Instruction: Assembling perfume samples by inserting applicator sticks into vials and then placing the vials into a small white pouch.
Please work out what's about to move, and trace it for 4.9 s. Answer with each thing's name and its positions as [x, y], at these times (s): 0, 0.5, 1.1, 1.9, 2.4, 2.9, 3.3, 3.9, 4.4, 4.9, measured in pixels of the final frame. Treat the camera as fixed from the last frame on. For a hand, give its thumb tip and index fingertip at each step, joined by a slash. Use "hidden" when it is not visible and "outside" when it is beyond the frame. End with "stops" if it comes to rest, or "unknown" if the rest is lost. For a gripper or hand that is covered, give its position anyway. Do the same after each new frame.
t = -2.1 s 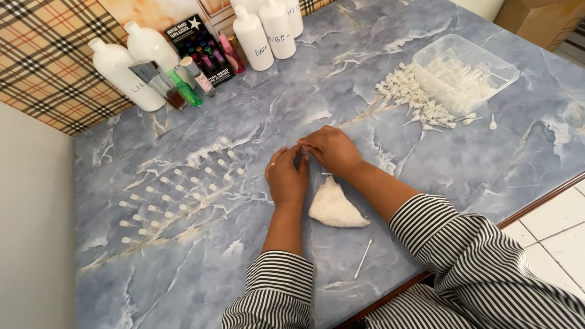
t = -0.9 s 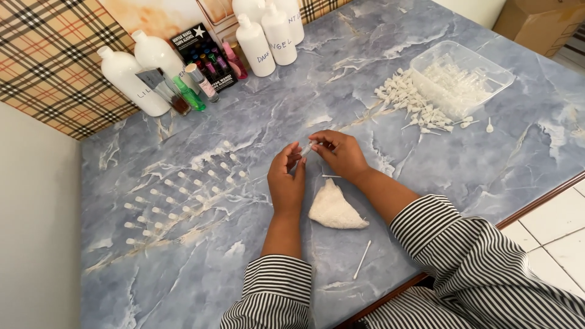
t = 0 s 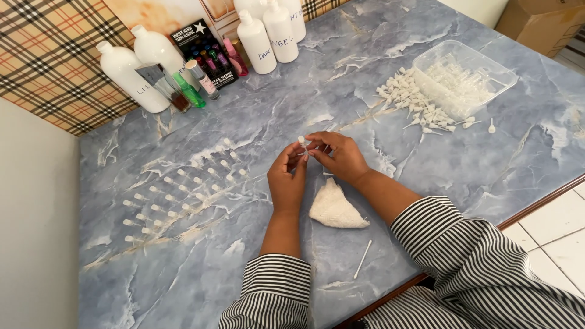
small clear vial with white cap: [303, 145] [294, 149] [171, 241] [135, 255] stops
left hand: [306, 156]/[299, 143] [296, 154]/[291, 144] [182, 246]/[172, 236] [147, 269]/[135, 257] [152, 266]/[134, 253] [138, 276]/[125, 257] [106, 289]/[87, 274] [282, 183]/[274, 165] [302, 170]/[301, 156] [318, 175]/[316, 163]
right hand: [309, 152]/[306, 138] [297, 152]/[296, 144] [181, 242]/[178, 235] [150, 253]/[149, 247] [150, 255]/[148, 246] [157, 254]/[152, 243] [204, 265]/[195, 250] [280, 162]/[278, 156] [318, 153]/[317, 147] [320, 169]/[320, 161]

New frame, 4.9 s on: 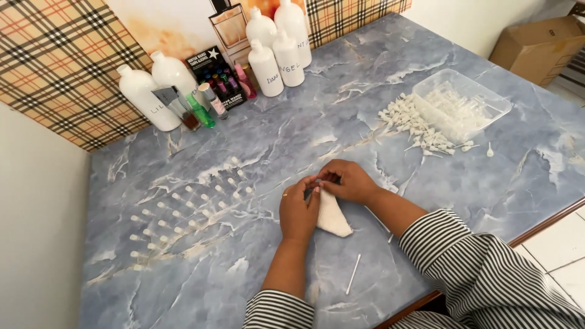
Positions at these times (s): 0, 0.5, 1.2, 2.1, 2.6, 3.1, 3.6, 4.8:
small clear uncapped vial: hidden hidden hidden hidden hidden [390, 115] [312, 169] [290, 187]
left hand: [317, 190]/[316, 178] [319, 188]/[316, 175] [392, 139]/[391, 124] [455, 114]/[457, 105] [456, 105]/[459, 83] [388, 120]/[387, 103] [313, 173]/[308, 160] [289, 188]/[287, 178]
right hand: [320, 185]/[320, 177] [320, 182]/[320, 175] [411, 101]/[410, 93] [472, 105]/[462, 98] [471, 98]/[469, 78] [395, 122]/[393, 102] [318, 176]/[313, 159] [331, 173]/[328, 165]

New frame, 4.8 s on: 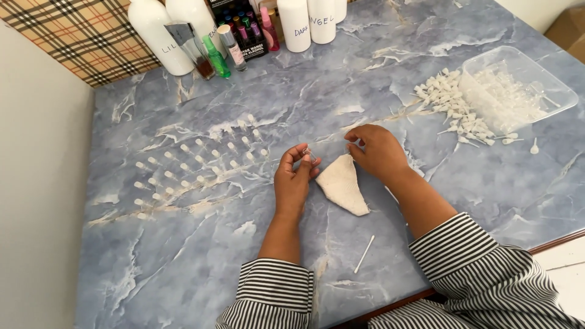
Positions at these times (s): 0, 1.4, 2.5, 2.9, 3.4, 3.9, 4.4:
small clear uncapped vial: [306, 155] [306, 156] [319, 154] [323, 153] [322, 156] [318, 157] [322, 155]
left hand: [305, 157]/[304, 145] [310, 160]/[310, 145] [319, 161]/[315, 145] [315, 158]/[319, 148] [322, 161]/[318, 146] stops
right hand: [352, 147]/[350, 137] [337, 153]/[334, 139] [330, 154]/[327, 146] [329, 157]/[326, 144] [329, 156]/[326, 146] [332, 160]/[329, 152] [331, 158]/[328, 147]

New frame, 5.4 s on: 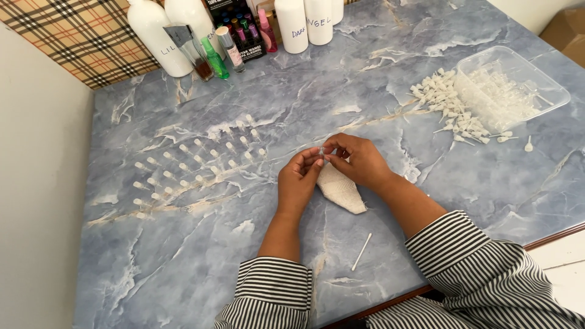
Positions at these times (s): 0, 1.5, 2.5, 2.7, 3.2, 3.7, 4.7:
right hand: [327, 158]/[326, 149] [329, 162]/[323, 143] [326, 160]/[324, 148] [327, 160]/[326, 151] [328, 155]/[326, 149] [324, 161]/[324, 152] [364, 157]/[369, 161]

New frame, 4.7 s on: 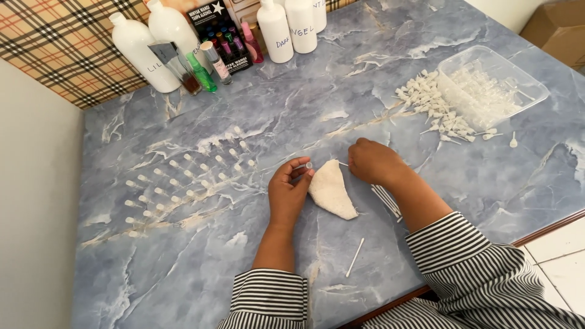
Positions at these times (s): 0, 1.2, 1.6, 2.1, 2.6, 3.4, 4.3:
small white cloth pouch: [332, 190] [329, 180] [326, 180] [327, 170] [320, 177] stops
right hand: [352, 161]/[357, 165] [328, 159]/[326, 149] [318, 180]/[322, 160] [327, 156]/[329, 154] [312, 164]/[308, 157] [315, 161]/[312, 159] [312, 166]/[313, 161]

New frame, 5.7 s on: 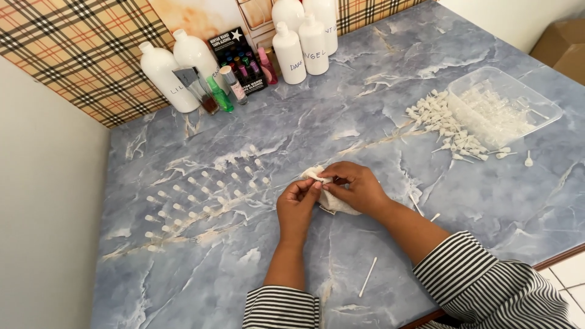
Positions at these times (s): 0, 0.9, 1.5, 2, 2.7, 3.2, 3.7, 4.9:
small white cloth pouch: [332, 196] [331, 196] [333, 199] [334, 200] [333, 201] [332, 205] [332, 225] [333, 225]
white cotton swab: hidden hidden hidden hidden hidden hidden [362, 178] [328, 178]
right hand: [323, 186]/[321, 174] [325, 184]/[322, 175] [322, 184]/[321, 171] [323, 186]/[322, 173] [322, 185]/[321, 172] [321, 184]/[322, 180] [322, 214]/[319, 205] [339, 176]/[343, 177]

